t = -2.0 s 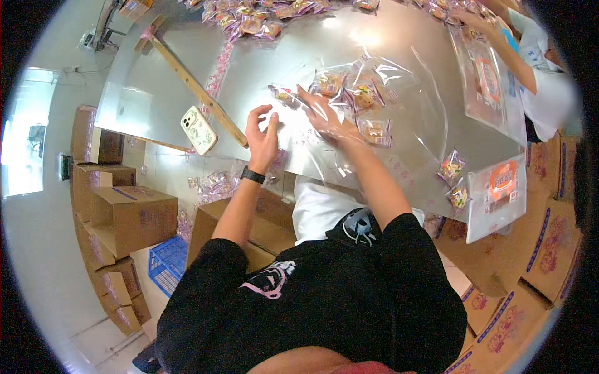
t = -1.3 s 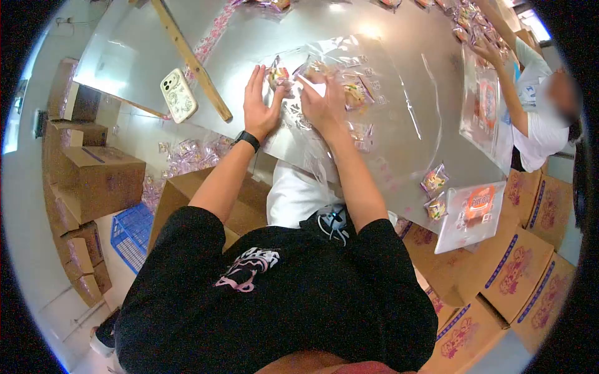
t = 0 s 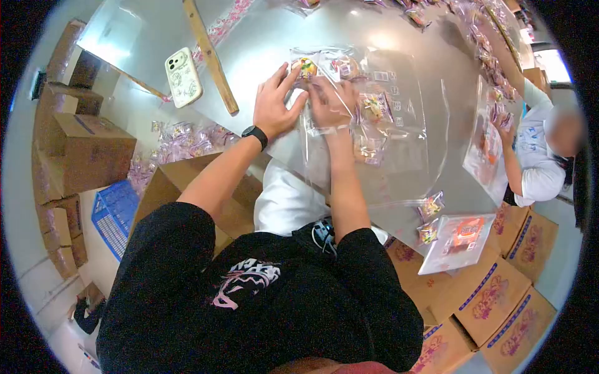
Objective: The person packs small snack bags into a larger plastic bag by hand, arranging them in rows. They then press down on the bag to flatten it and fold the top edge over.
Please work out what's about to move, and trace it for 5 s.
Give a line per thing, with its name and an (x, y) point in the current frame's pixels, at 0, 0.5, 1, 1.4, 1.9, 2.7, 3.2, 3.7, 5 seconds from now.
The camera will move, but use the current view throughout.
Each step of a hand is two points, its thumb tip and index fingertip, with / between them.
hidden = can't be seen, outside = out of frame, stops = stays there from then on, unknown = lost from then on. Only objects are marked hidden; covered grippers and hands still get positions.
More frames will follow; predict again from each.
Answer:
small purple-edged snack pack: (305, 67) (301, 67) (296, 61) (304, 66) (293, 65) (297, 61) stops
small purple-edged snack pack: (343, 67) (343, 67) (343, 67) (343, 67) (343, 67) (344, 57) (322, 58) (318, 53) (318, 53)
small purple-edged snack pack: (373, 106) (373, 106) (373, 106) (373, 106) (373, 106) (373, 106) (373, 106) (373, 106) (351, 69)
left hand: (305, 96)/(298, 67) (303, 93)/(293, 64) (302, 93)/(294, 64) (301, 94)/(288, 64) (303, 95)/(294, 65) (305, 94)/(293, 62) (306, 95)/(294, 62) (303, 93)/(286, 61) (303, 95)/(286, 60)
right hand: (311, 89)/(316, 77) (304, 82)/(314, 67) (307, 83)/(314, 65) (297, 79)/(322, 59) (298, 87)/(301, 66) (336, 71)/(349, 50) (318, 66)/(331, 56) (322, 81)/(332, 62) (340, 74)/(357, 66)

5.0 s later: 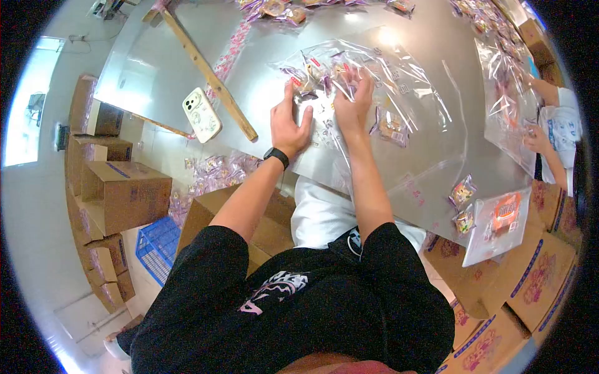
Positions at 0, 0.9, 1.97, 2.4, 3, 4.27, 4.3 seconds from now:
large clear plastic bag: (373, 117) (363, 119) (361, 118) (358, 114) (362, 116) (364, 115) (366, 112)
small purple-edged snack pack: (346, 75) (326, 59) stops
small purple-edged snack pack: (391, 124) (398, 125) (362, 85) (355, 74) (339, 63) (340, 55) (340, 55)
left hand: (311, 109)/(287, 81) (311, 109)/(285, 81) (310, 111)/(287, 83) (310, 110)/(287, 82) (309, 108)/(285, 82) (297, 105)/(290, 94) (298, 106)/(292, 95)
right hand: (340, 82)/(353, 70) (359, 111)/(369, 91) (363, 100)/(372, 97) (361, 80)/(369, 76) (342, 74)/(350, 51) (401, 190)/(404, 179) (401, 190)/(404, 179)

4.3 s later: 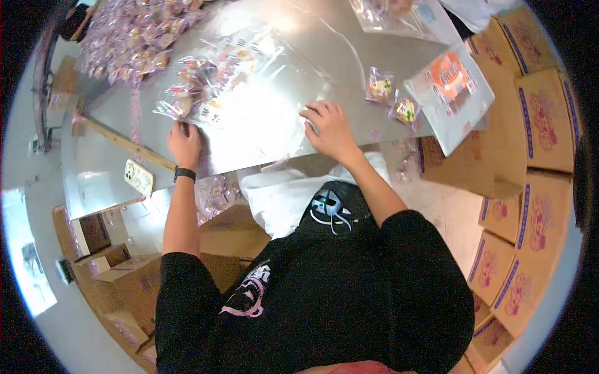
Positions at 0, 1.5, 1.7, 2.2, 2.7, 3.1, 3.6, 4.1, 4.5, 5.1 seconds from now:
large clear plastic bag: (249, 90) (236, 92) stops
bunch of purple-edged snack packs: hidden hidden hidden hidden hidden hidden (139, 46) (160, 39) (156, 45) (191, 25)
left hand: (191, 123)/(184, 119) (172, 111)/(153, 109) (174, 110)/(154, 106) (172, 113)/(151, 108) (171, 112)/(152, 108) stops
right hand: (308, 125)/(304, 114) (281, 7)/outside (204, 18)/outside (150, 56)/(148, 26) (150, 70)/(136, 52) (146, 64)/(131, 51) (143, 58)/(135, 51) (156, 50)/(158, 37) (151, 51)/(147, 49) (180, 33)/(186, 13)

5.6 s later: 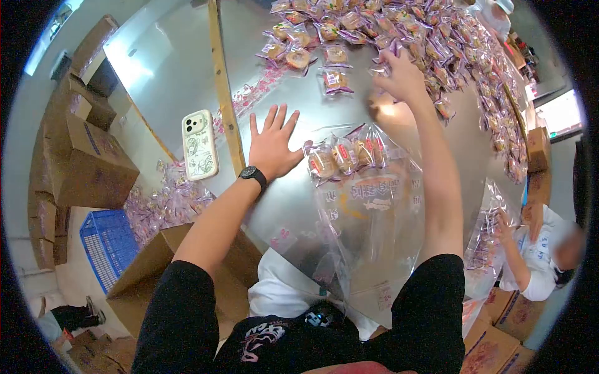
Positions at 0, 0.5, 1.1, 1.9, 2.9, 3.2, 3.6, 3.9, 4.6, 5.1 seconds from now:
large clear plastic bag: (367, 210) (367, 210) (367, 210) (367, 210) (367, 210) (367, 210) (367, 210) (367, 210) (371, 217) (383, 217)
bunch of purple-edged snack packs: (386, 70) (328, 75) (319, 61) (328, 57) (334, 69) (330, 64) (327, 67) (363, 68) (430, 273) (400, 308)
right hand: (377, 80)/(381, 58) (311, 80)/(336, 47) (311, 77)/(327, 41) (313, 57)/(330, 31) (313, 71)/(342, 41) (314, 64)/(335, 46) (320, 59)/(327, 41) (352, 41)/(353, 40) (442, 272)/(439, 259) (401, 316)/(402, 301)

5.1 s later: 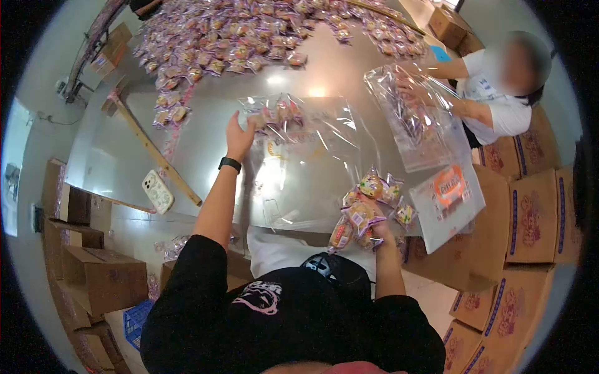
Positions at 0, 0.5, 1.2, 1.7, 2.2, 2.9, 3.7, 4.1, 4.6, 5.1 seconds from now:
large clear plastic bag: (301, 159) (301, 163) (302, 166) (299, 171) (294, 170) (297, 173) (300, 175) (302, 168) (299, 170) (299, 164)
bunch of purple-edged snack packs: (365, 210) (324, 249) (303, 241) (316, 200) (306, 211) (293, 197) (294, 184) (299, 175) (285, 176) (282, 167)
left hand: (256, 126)/(238, 113) (264, 200)/(260, 174) (261, 184)/(264, 174) (250, 179)/(254, 176) (273, 202)/(278, 188) (263, 164)/(275, 155) (298, 191)/(268, 172) (286, 168)/(275, 157) (259, 143)/(257, 145) (261, 137)/(245, 136)
right hand: (370, 216)/(362, 204) (319, 234)/(308, 236) (294, 222)/(280, 230) (314, 179)/(303, 178) (301, 197)/(301, 180) (284, 196)/(298, 176) (294, 164)/(310, 142) (301, 169)/(313, 141) (288, 170)/(293, 152) (292, 170)/(285, 149)

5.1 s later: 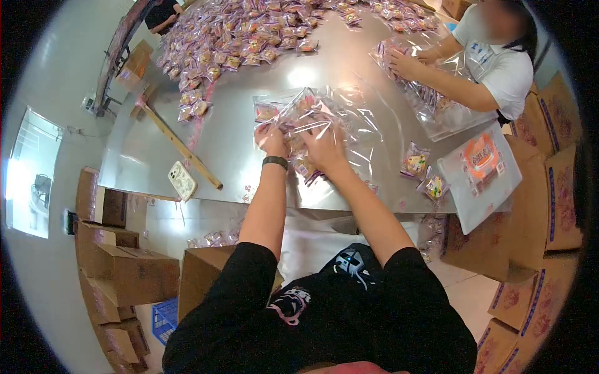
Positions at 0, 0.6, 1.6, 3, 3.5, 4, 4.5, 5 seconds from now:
left hand: (278, 119)/(263, 120) (280, 115)/(266, 119) (283, 118)/(277, 111) (271, 120)/(264, 118) (279, 122)/(261, 119) (281, 126)/(262, 118) (294, 123)/(282, 106) (294, 118)/(295, 103)
right hand: (308, 145)/(297, 123) (306, 120)/(308, 107) (298, 118)/(302, 103) (296, 125)/(288, 108) (307, 115)/(311, 100) (307, 116)/(306, 103) (307, 116)/(300, 103) (312, 114)/(316, 98)

